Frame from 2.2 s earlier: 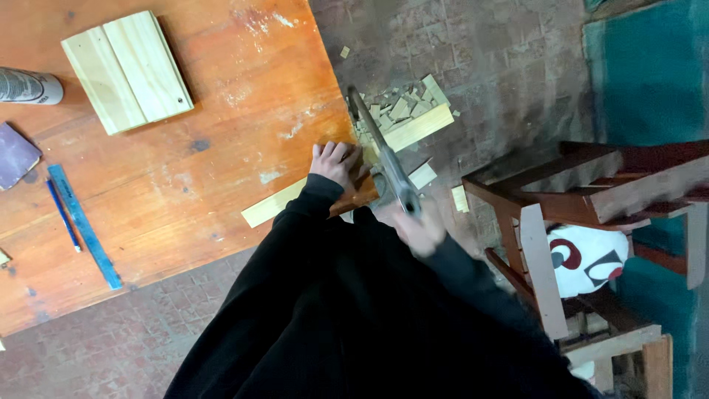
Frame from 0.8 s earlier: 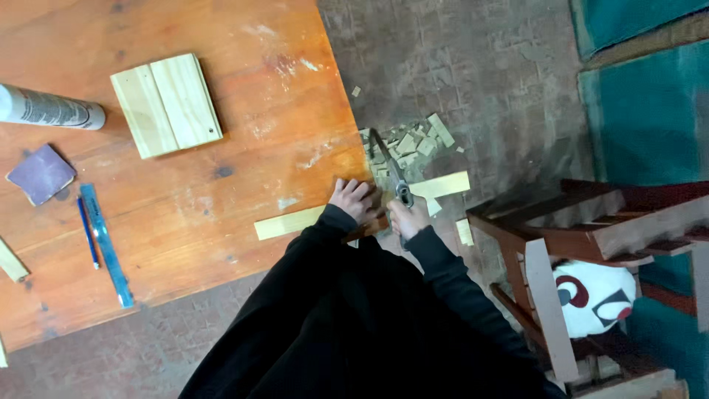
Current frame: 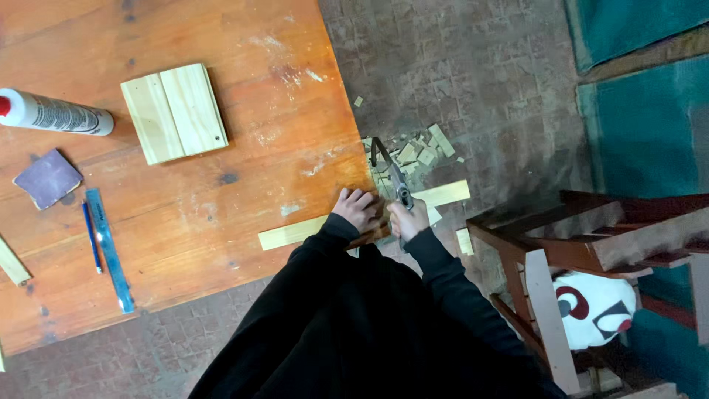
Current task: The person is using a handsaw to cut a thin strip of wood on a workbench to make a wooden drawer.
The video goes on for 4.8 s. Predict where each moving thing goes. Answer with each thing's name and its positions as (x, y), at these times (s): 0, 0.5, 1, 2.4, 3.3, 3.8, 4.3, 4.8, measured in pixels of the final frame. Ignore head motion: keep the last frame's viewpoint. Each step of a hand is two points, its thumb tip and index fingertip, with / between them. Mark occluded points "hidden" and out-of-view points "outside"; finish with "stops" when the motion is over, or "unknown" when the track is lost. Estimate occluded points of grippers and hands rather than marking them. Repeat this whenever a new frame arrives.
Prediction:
metal-framed hacksaw: (393, 175) (393, 172) (386, 171) (414, 209) (414, 212) (412, 201) (406, 197) (400, 192)
left hand: (380, 215)/(368, 213) (386, 218)/(372, 211) (383, 212)/(377, 202) (380, 205)/(374, 200) (378, 207)/(372, 199) (382, 206)/(375, 197) (382, 201)/(377, 190) (380, 201)/(375, 190)
right hand: (388, 206)/(395, 217) (391, 215)/(397, 223) (384, 221)/(387, 228) (417, 273)/(427, 292) (420, 278)/(425, 296) (411, 251)/(417, 265) (407, 250)/(414, 264) (401, 246)/(405, 257)

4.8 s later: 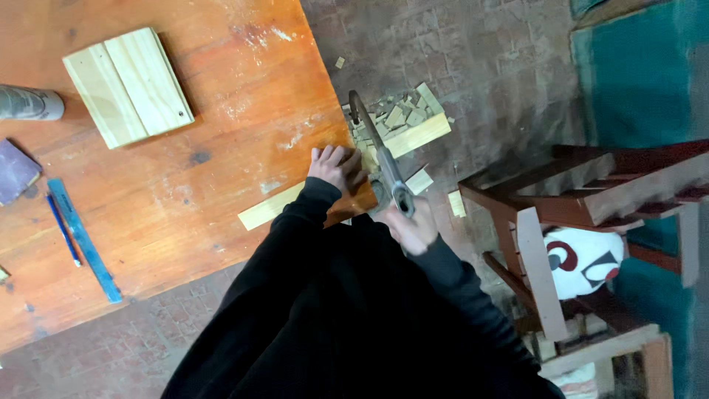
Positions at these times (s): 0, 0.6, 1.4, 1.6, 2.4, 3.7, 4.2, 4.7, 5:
metal-framed hacksaw: (383, 155) (387, 159) (379, 144) (372, 132) (376, 146) (379, 141) (374, 130) (378, 131) (369, 125)
right hand: (388, 213)/(392, 225) (401, 216)/(404, 228) (389, 191)/(395, 205) (374, 180)/(385, 187) (385, 204)/(387, 211) (382, 199)/(387, 207) (380, 184)/(386, 191) (387, 179)/(391, 188) (366, 154)/(378, 164)

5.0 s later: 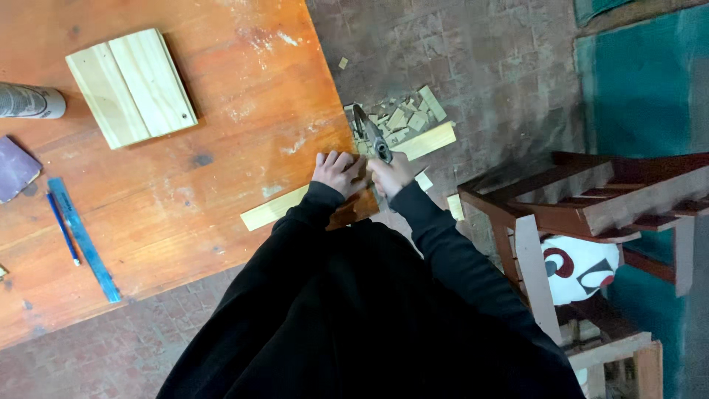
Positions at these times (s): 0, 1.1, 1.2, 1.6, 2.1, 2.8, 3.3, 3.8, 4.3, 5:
metal-framed hacksaw: (372, 135) (381, 147) (386, 154) (392, 158) (392, 160) (397, 159) (392, 153) (378, 135) (388, 147) (391, 151)
right hand: (368, 164)/(380, 175) (391, 201)/(394, 213) (398, 212)/(403, 225) (398, 214)/(407, 226) (401, 216)/(408, 228) (405, 220)/(413, 235) (408, 206)/(410, 220) (377, 173)/(385, 183) (398, 199)/(404, 215) (404, 212)/(405, 220)

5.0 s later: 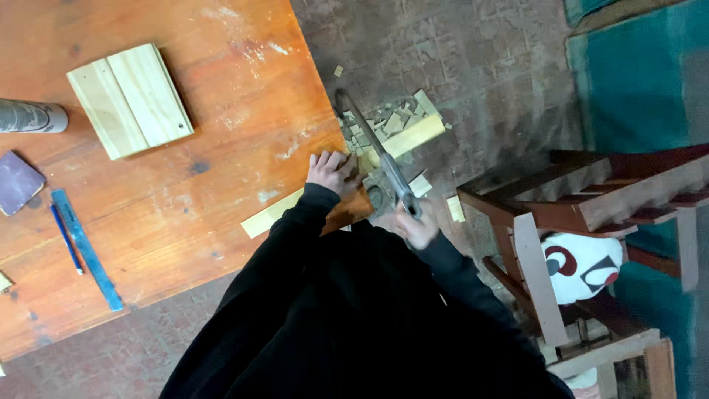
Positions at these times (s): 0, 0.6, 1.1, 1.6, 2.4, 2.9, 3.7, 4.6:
metal-framed hacksaw: (381, 155) (373, 148) (378, 153) (377, 149) (373, 132) (380, 145) (374, 138) (245, 84)
left hand: (361, 173)/(355, 158) (358, 174)/(354, 158) (361, 173)/(355, 160) (368, 177)/(361, 167) (357, 170)/(353, 165) (364, 174)/(358, 160) (367, 177)/(362, 163) (313, 164)/(307, 157)
right hand: (397, 214)/(398, 222) (389, 210)/(392, 220) (389, 206)/(390, 216) (378, 200)/(385, 214) (380, 187)/(385, 196) (388, 201)/(393, 207) (375, 189)/(387, 195) (279, 182)/(288, 171)

